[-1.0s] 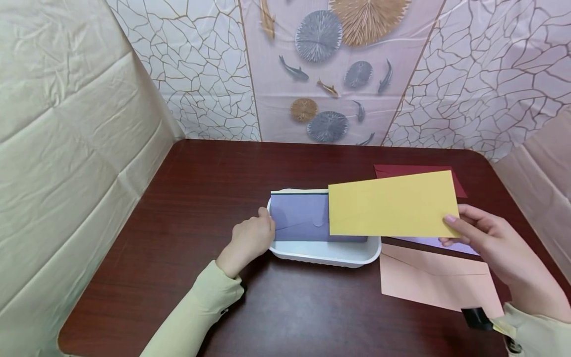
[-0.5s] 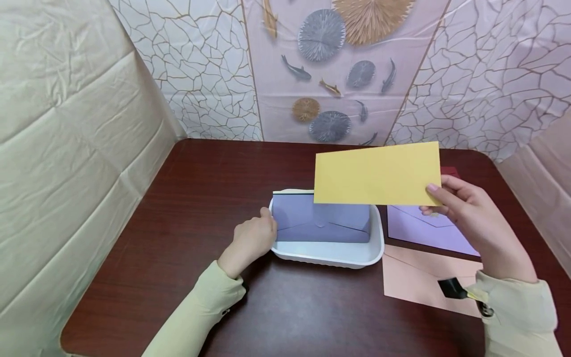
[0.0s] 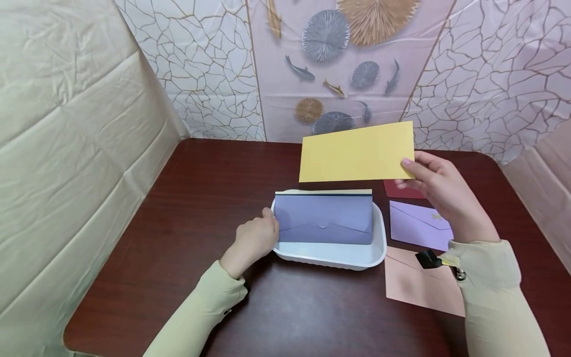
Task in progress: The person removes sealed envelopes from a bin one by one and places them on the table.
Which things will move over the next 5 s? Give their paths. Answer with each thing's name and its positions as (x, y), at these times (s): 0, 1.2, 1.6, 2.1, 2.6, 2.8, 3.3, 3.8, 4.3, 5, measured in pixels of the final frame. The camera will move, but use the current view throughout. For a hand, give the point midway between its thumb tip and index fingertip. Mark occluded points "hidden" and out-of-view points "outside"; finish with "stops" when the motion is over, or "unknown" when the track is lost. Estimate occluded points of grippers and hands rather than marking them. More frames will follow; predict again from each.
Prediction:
yellow envelope: (358, 155) (339, 155) (332, 166) (328, 169) (324, 172) stops
right hand: (401, 161) (376, 160) (369, 164) (367, 171) (368, 174) (370, 172) (373, 172) (379, 175) (383, 188) (375, 208)

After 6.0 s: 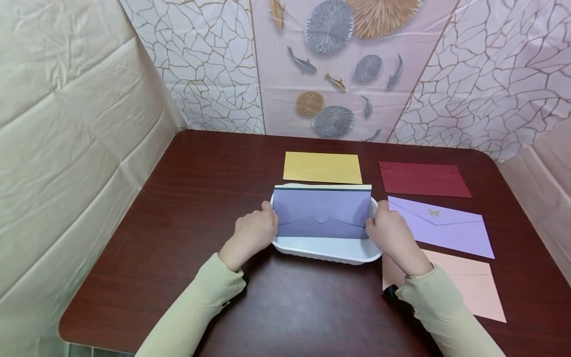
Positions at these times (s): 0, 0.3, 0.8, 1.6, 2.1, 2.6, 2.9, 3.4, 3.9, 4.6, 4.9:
left hand: (276, 214) (276, 214) (275, 209) (299, 193) (300, 197) (300, 204) (301, 209) (299, 222) (298, 222) (303, 214) (305, 207)

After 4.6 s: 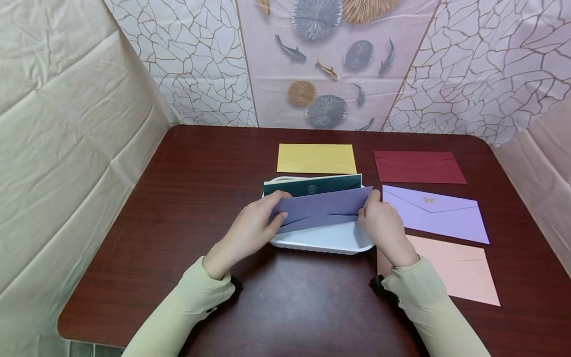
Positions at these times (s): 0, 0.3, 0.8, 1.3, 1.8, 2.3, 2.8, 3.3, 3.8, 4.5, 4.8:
grayish-purple envelope: (320, 208) (321, 207) (318, 207) (304, 206) (295, 209) (284, 214) (281, 215) (273, 208) (256, 184) (238, 164) (227, 160)
left hand: (295, 207) (296, 200) (293, 195) (278, 191) (264, 193) (249, 197) (248, 198) (240, 186) (220, 168) (202, 155) (195, 153)

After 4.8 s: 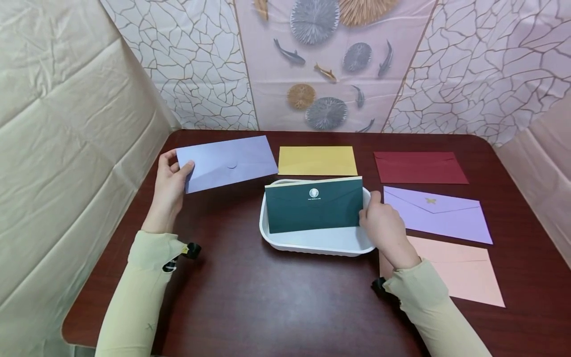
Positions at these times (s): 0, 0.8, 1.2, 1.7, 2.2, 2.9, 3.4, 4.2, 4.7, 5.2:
left hand: (195, 156) (199, 165) (199, 166) (201, 167) (211, 164) (287, 180) (294, 188) (295, 192) (298, 198) (294, 209)

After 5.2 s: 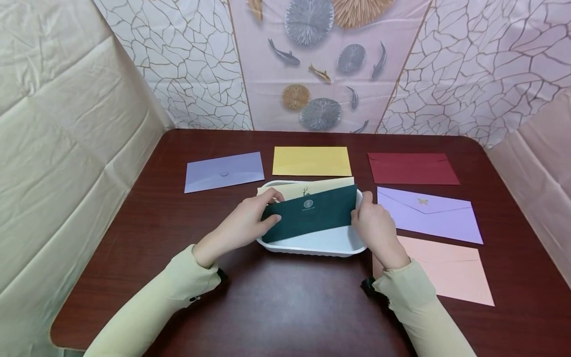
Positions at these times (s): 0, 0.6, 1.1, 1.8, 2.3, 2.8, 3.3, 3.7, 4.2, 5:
dark green envelope: (309, 213) (308, 214) (308, 212) (294, 206) (266, 212) (277, 216) (286, 217) (285, 216) (255, 211) (187, 206)
left hand: (288, 210) (283, 214) (283, 203) (271, 188) (240, 185) (246, 196) (258, 202) (257, 200) (224, 191) (154, 194)

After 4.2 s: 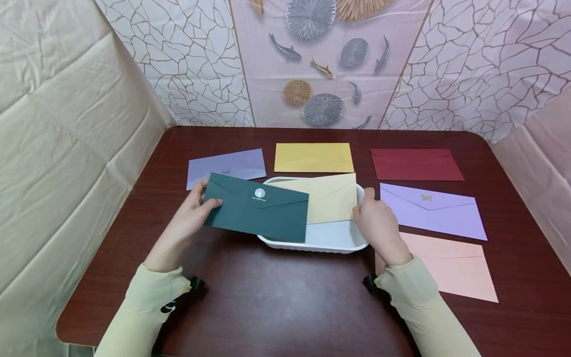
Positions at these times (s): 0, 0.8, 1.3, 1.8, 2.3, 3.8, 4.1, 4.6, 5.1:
dark green envelope: (256, 208) (186, 204) (181, 208) (192, 211) (199, 213) (212, 213) stops
left hand: (225, 189) (155, 192) (156, 195) (163, 199) (164, 202) (183, 187) (210, 166) (277, 138) (307, 165)

